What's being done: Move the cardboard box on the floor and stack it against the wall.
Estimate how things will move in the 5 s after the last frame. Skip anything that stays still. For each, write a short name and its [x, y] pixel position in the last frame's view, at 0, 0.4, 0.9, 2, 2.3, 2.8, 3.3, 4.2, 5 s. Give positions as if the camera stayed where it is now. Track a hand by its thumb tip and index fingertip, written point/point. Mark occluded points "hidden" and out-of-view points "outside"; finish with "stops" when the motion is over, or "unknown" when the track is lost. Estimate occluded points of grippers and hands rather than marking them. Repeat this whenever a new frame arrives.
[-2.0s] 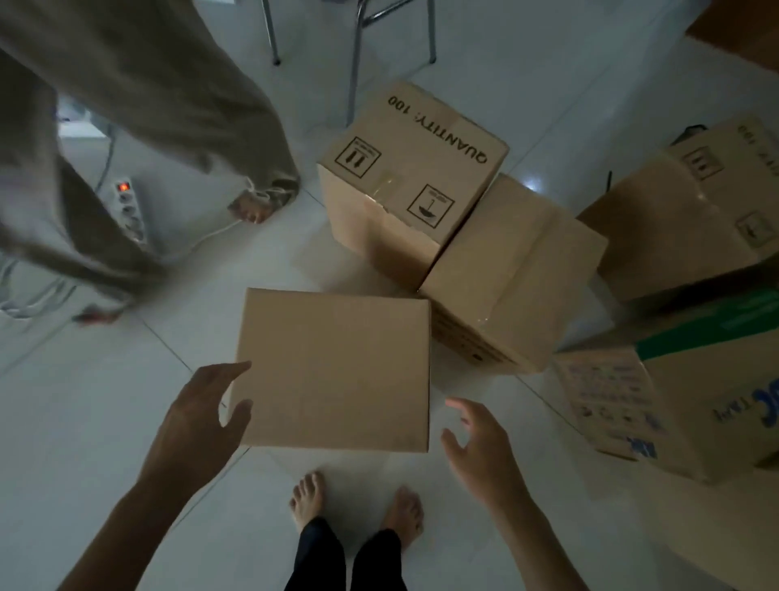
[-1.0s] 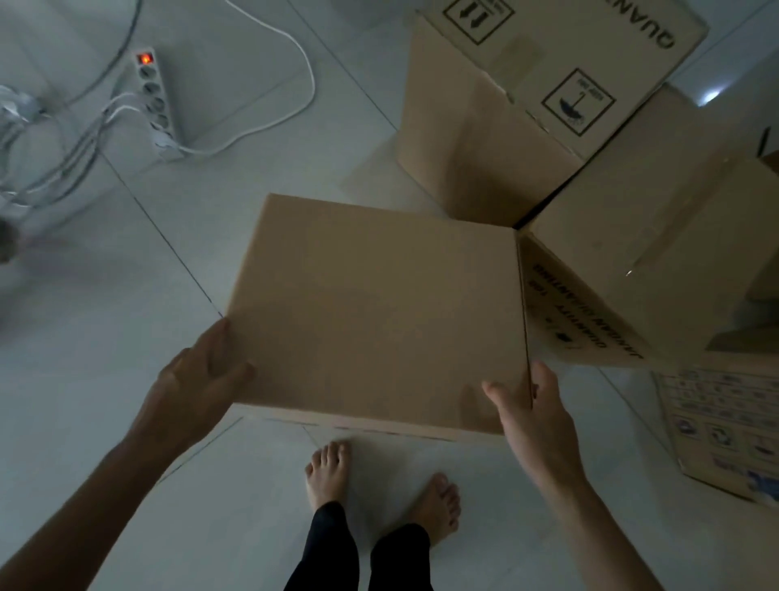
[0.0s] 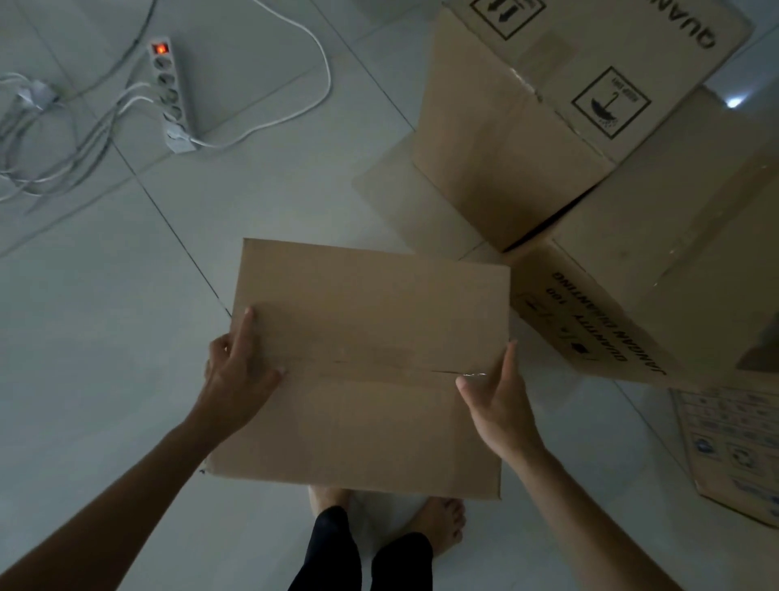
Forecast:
plain brown cardboard box: [363, 368] [370, 367] [423, 398] hidden hidden hidden hidden hidden hidden
left hand: [284, 371]/[251, 309] [291, 386]/[254, 312] [298, 372]/[259, 276] unknown
right hand: [460, 376]/[514, 336] [446, 377]/[502, 335] [546, 416]/[619, 352] unknown

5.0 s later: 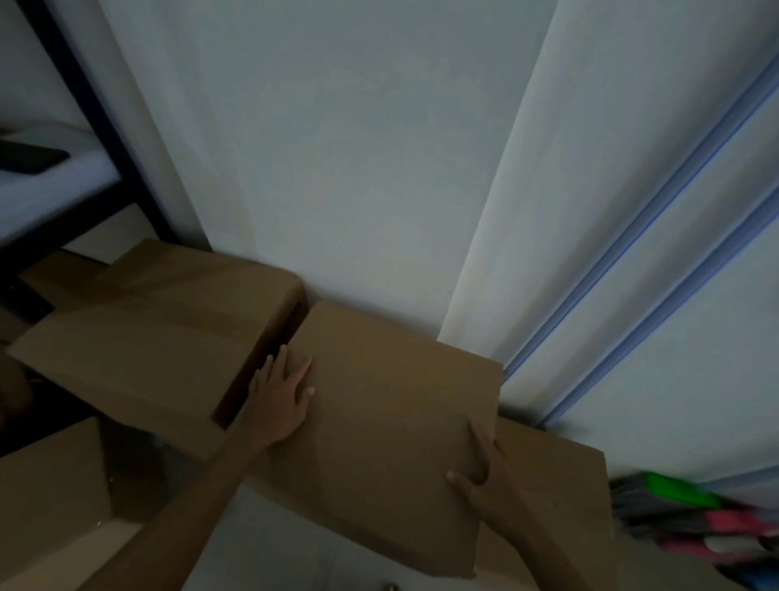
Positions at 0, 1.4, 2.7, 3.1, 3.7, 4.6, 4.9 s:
plain brown cardboard box: [380, 433] [383, 413] stops
left hand: [314, 382]/[307, 351] [131, 555]/[151, 529] unknown
right hand: [448, 469]/[475, 415] [281, 504]/[285, 475] unknown

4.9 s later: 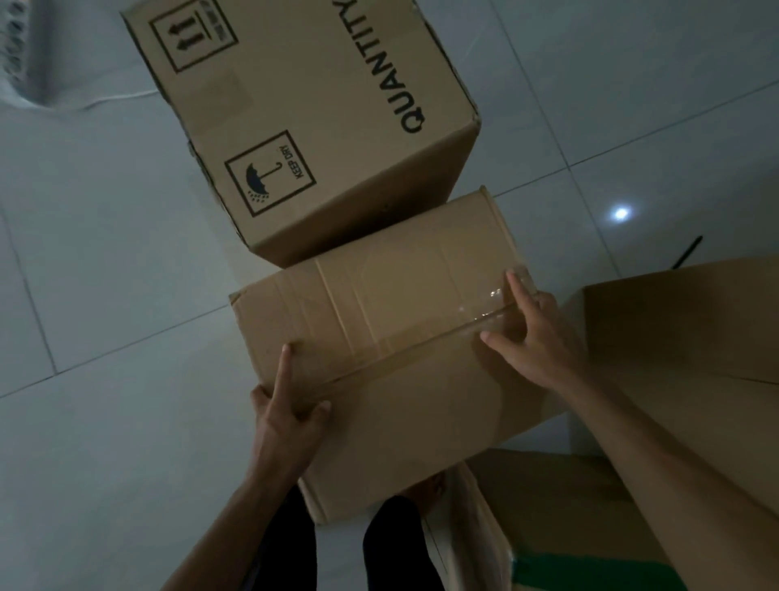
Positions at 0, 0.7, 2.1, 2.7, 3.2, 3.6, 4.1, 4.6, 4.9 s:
cardboard box with clear-taped seam: [396, 353] [474, 377] hidden hidden hidden hidden hidden hidden hidden
left hand: [326, 397]/[282, 336] [318, 455]/[237, 271] unknown
right hand: [480, 329]/[512, 264] outside unknown

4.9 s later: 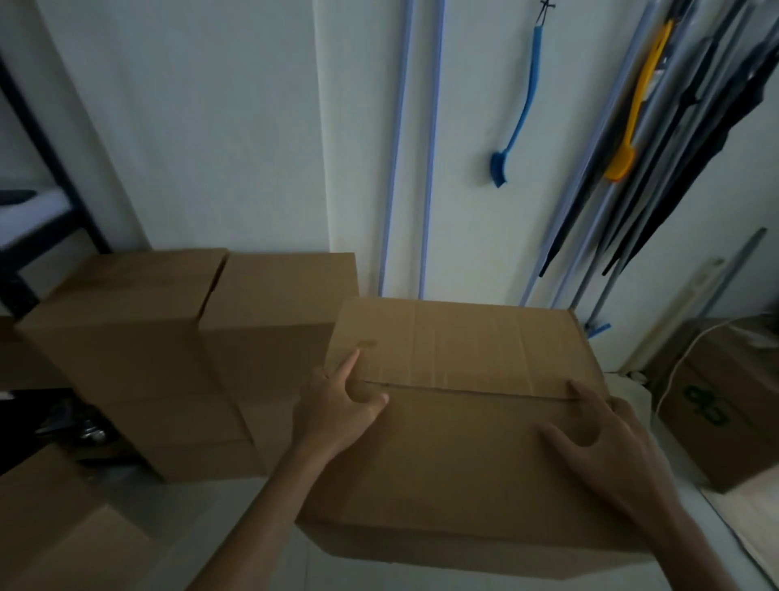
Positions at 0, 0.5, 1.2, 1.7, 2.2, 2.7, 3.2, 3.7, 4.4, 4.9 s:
cardboard box with clear-taped seam: [469, 429] [492, 349] [443, 300] [425, 296] [427, 297] [430, 301] [430, 301] hidden hidden hidden
left hand: [386, 388]/[355, 342] [431, 313]/[408, 284] [410, 284]/[392, 269] [392, 281]/[378, 267] [396, 284]/[387, 274] [379, 279]/[363, 282] [226, 374]/[196, 376] outside unknown
right hand: [541, 423]/[571, 377] [544, 333]/[568, 310] [487, 291]/[493, 273] [464, 286]/[469, 266] [464, 286]/[470, 267] [423, 272]/[416, 255] [284, 330]/[264, 319] outside outside unknown

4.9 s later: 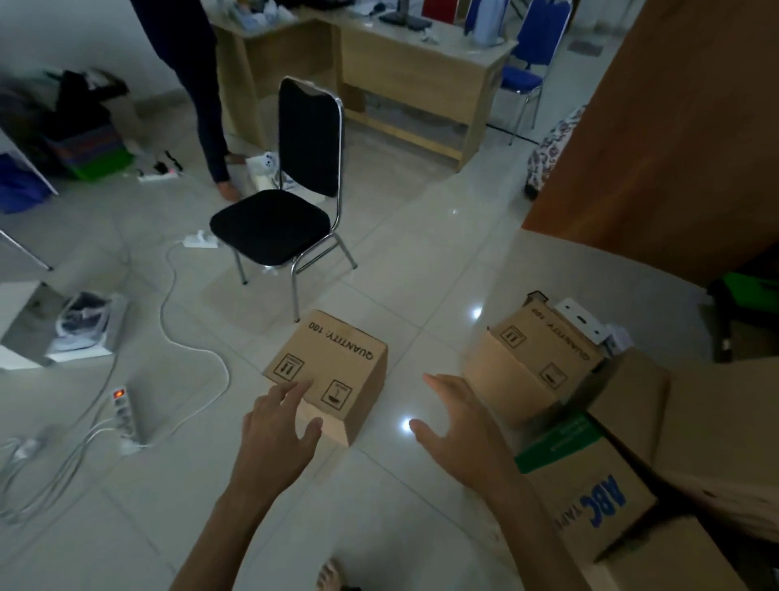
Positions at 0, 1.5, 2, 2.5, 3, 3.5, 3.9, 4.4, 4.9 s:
cardboard box printed QUANTITY: 100: [329, 372] [323, 380] [271, 424] [237, 445] [217, 481] [228, 470] [248, 432] [277, 404] [351, 434]
left hand: [316, 421]/[307, 384] [324, 370]/[314, 359] [293, 409]/[278, 400] [217, 450]/[192, 451] [155, 530]/[134, 513] [174, 504]/[143, 493] [180, 456]/[146, 439] [181, 435]/[144, 396] [205, 476]/[170, 377]
right hand: [411, 415]/[423, 367] [348, 347]/[356, 340] [307, 393]/[305, 387] [241, 455]/[233, 442] [254, 455]/[249, 423] [250, 449]/[259, 417] [275, 421]/[291, 386] [326, 425]/[359, 373] [435, 540]/[522, 462]

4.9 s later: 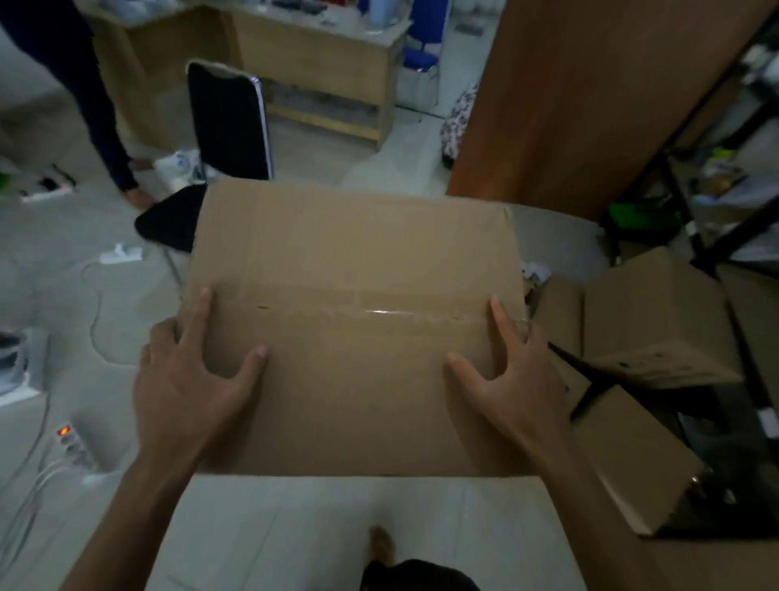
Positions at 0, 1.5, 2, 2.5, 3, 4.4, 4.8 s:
cardboard box printed QUANTITY: 100: [359, 327] hidden hidden outside outside outside outside

